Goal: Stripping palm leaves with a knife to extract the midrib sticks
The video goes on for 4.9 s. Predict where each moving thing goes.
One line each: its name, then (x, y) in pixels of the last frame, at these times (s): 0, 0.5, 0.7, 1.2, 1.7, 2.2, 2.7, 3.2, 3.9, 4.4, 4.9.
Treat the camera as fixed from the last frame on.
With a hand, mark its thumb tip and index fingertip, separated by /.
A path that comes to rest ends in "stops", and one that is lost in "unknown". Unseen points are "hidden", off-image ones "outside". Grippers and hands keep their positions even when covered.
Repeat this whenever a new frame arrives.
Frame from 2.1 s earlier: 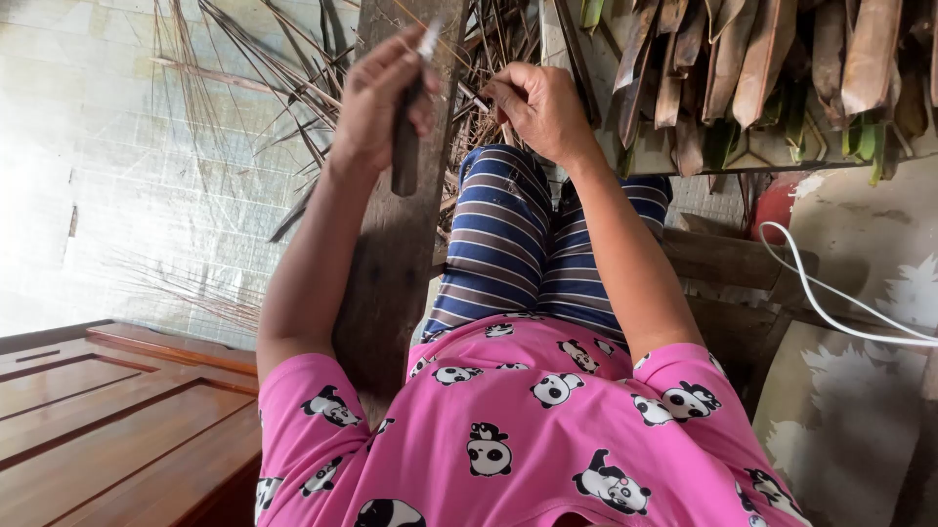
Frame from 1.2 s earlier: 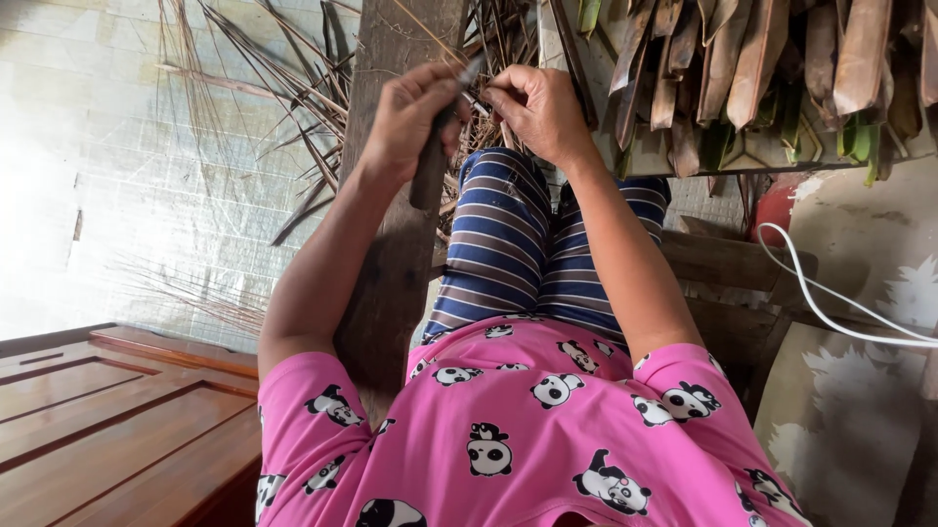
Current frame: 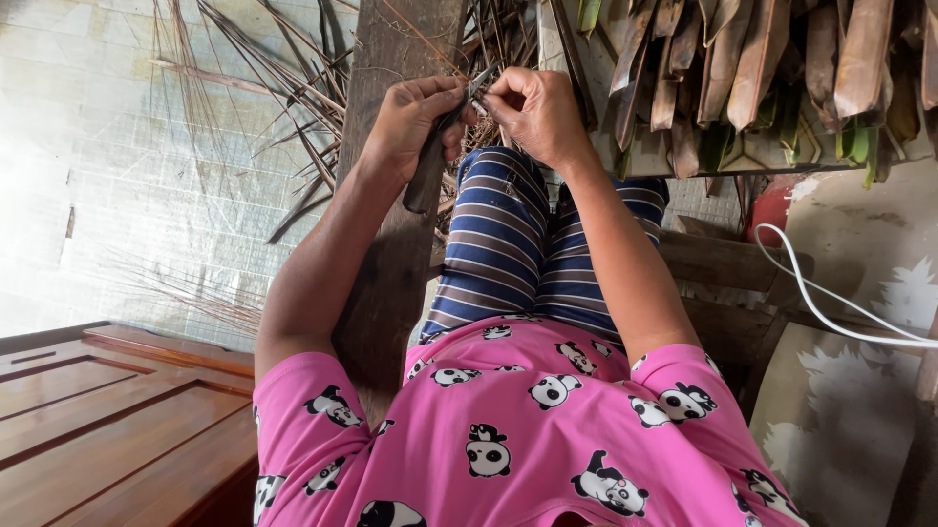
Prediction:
small knife with dark handle: (444, 138) (338, 78) (399, 111) (431, 125) (373, 91) (454, 139) (411, 105) (382, 88) (443, 136) (412, 110) (394, 108)
thin palm midrib stick: (434, 50) (418, 65) (431, 61) (426, 46) (429, 58) (431, 54) (436, 58) (432, 61) (435, 47) (442, 58) (441, 47)
left hand: (457, 89)/(467, 88) (310, 33)/(313, 5) (399, 54)/(412, 48) (438, 80)/(446, 79) (358, 37)/(372, 19) (466, 92)/(472, 92) (414, 58)/(420, 56) (379, 38)/(387, 30) (459, 90)/(472, 76) (418, 60)/(430, 54) (391, 49)/(408, 27)

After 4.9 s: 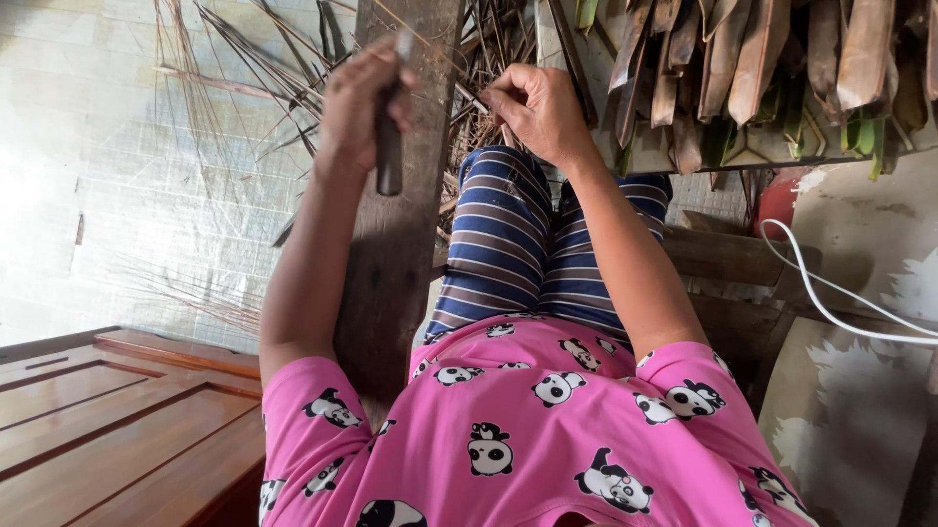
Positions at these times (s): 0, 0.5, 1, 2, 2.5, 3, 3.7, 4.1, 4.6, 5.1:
small knife with dark handle: (391, 111) (440, 137) (380, 95) (438, 132) (342, 82) (444, 138) (378, 89) (425, 128) (389, 99) (447, 137)
thin palm midrib stick: (437, 50) (432, 47) (434, 70) (435, 44) (425, 50) (436, 48) (433, 58) (437, 48) (435, 58) (440, 44)
left hand: (386, 53)/(403, 31) (454, 92)/(463, 84) (374, 41)/(382, 21) (453, 88)/(463, 80) (313, 28)/outside (459, 95)/(472, 81) (365, 38)/(372, 13) (440, 82)/(456, 66) (381, 43)/(391, 28) (461, 93)/(470, 82)

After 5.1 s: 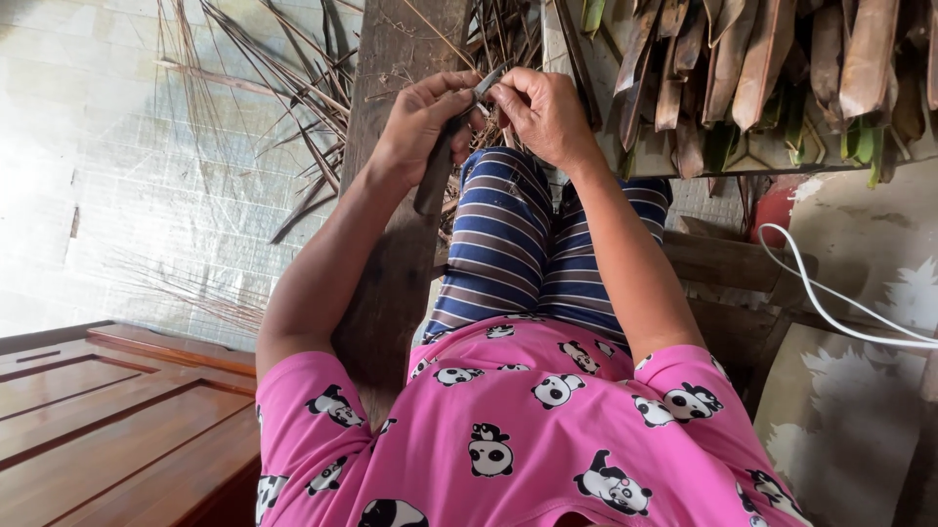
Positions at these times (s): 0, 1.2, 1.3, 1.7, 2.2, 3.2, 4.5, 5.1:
small knife with dark handle: (451, 136) (445, 136) (445, 136) (394, 101) (445, 137) (418, 103) (398, 102) (347, 77)
thin palm midrib stick: (447, 42) (441, 45) (438, 45) (438, 55) (457, 38) (446, 47) (439, 59) (432, 61)
left hand: (466, 93)/(476, 81) (462, 93)/(474, 81) (461, 91)/(473, 80) (390, 49)/(396, 37) (460, 89)/(476, 68) (420, 53)/(431, 40) (400, 50)/(408, 40) (319, 25)/outside

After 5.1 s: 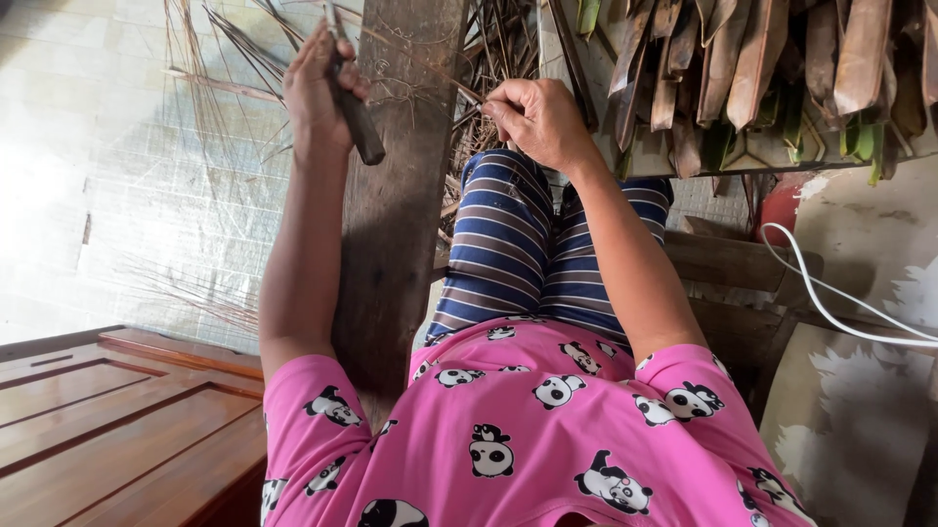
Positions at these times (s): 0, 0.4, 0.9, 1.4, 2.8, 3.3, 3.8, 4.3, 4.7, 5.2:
small knife with dark handle: (346, 85) (445, 144) (417, 124) (414, 128) (382, 95) (434, 134) (430, 129) (354, 87) (450, 141) (424, 120)
thin palm midrib stick: (428, 67) (431, 55) (434, 57) (442, 62) (435, 68) (440, 53) (439, 54) (437, 60) (443, 54) (436, 53)
left hand: (318, 35)/(324, 9) (460, 98)/(474, 86) (422, 72)/(435, 63) (418, 69)/(428, 44) (370, 44)/(378, 36) (447, 86)/(461, 73) (443, 81)/(455, 74) (321, 31)/(323, 2) (468, 97)/(478, 88) (431, 70)/(439, 69)

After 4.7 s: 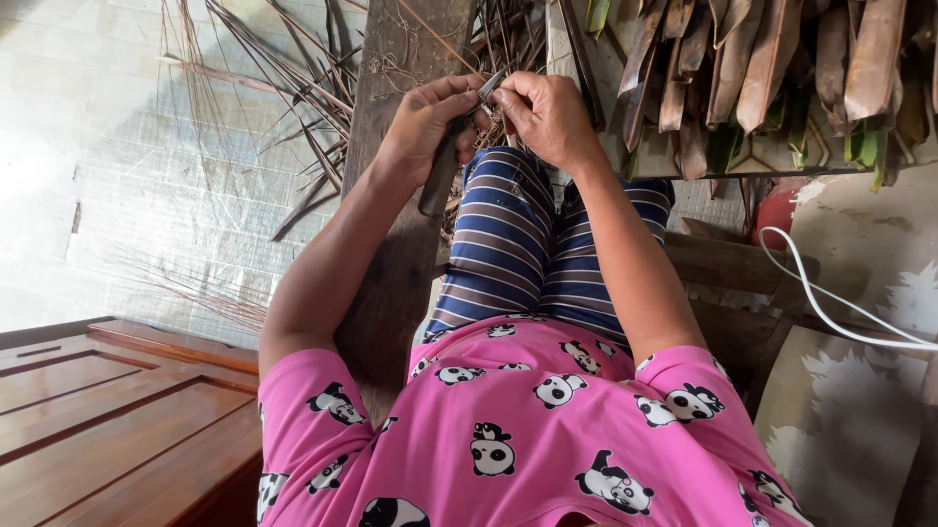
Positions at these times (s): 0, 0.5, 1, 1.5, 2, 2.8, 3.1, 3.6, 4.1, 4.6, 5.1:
small knife with dark handle: (453, 138) (427, 115) (360, 80) (448, 138) (387, 95) (434, 124) (396, 99) (399, 102) (451, 137) (412, 106) (358, 80)
left hand: (473, 93)/(482, 85) (436, 65)/(444, 64) (332, 25)/(344, 8) (469, 95)/(478, 88) (381, 40)/(390, 27) (451, 77)/(461, 71) (399, 47)/(409, 38) (397, 44)/(411, 16) (467, 94)/(479, 85) (418, 55)/(428, 44) (329, 22)/outside

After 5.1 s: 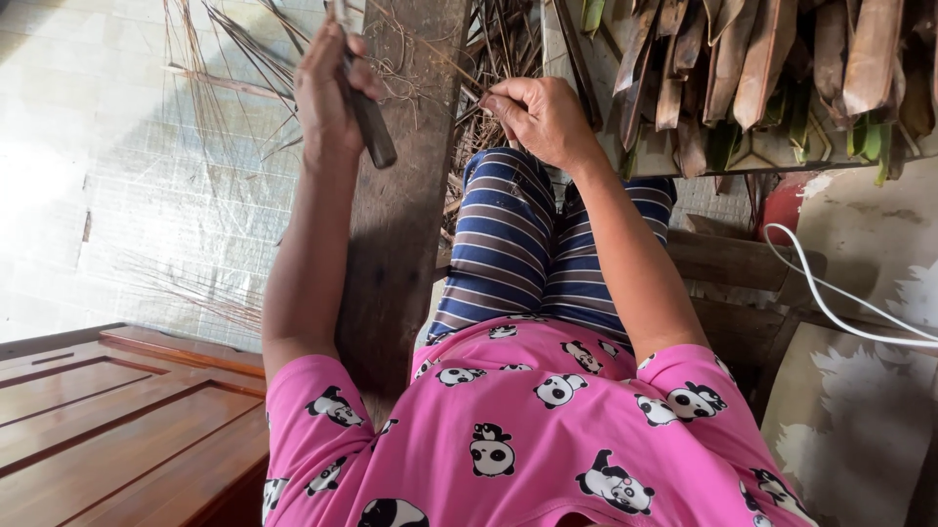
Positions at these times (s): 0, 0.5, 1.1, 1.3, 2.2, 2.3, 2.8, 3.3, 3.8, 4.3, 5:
small knife with dark handle: (356, 85) (447, 137) (371, 89) (365, 95) (364, 96) (371, 101) (402, 109) (400, 117) (398, 96) (456, 143) (383, 97)
left hand: (327, 29)/(336, 1) (464, 91)/(476, 84) (358, 37)/(365, 16) (339, 36)/(352, 34) (349, 43)/(357, 24) (356, 43)/(367, 42) (405, 61)/(412, 49) (403, 56)/(418, 33) (387, 50)/(391, 32) (472, 96)/(475, 91) (367, 47)/(375, 39)
right hand: (482, 102)/(484, 115) (487, 100)/(484, 108) (483, 105)/(478, 98) (485, 105)/(480, 98) (486, 107)/(479, 94) (487, 108)/(480, 94) (486, 106)/(480, 90) (488, 99)/(484, 95) (485, 104)/(481, 103) (494, 101)/(499, 117) (490, 103)/(490, 116)

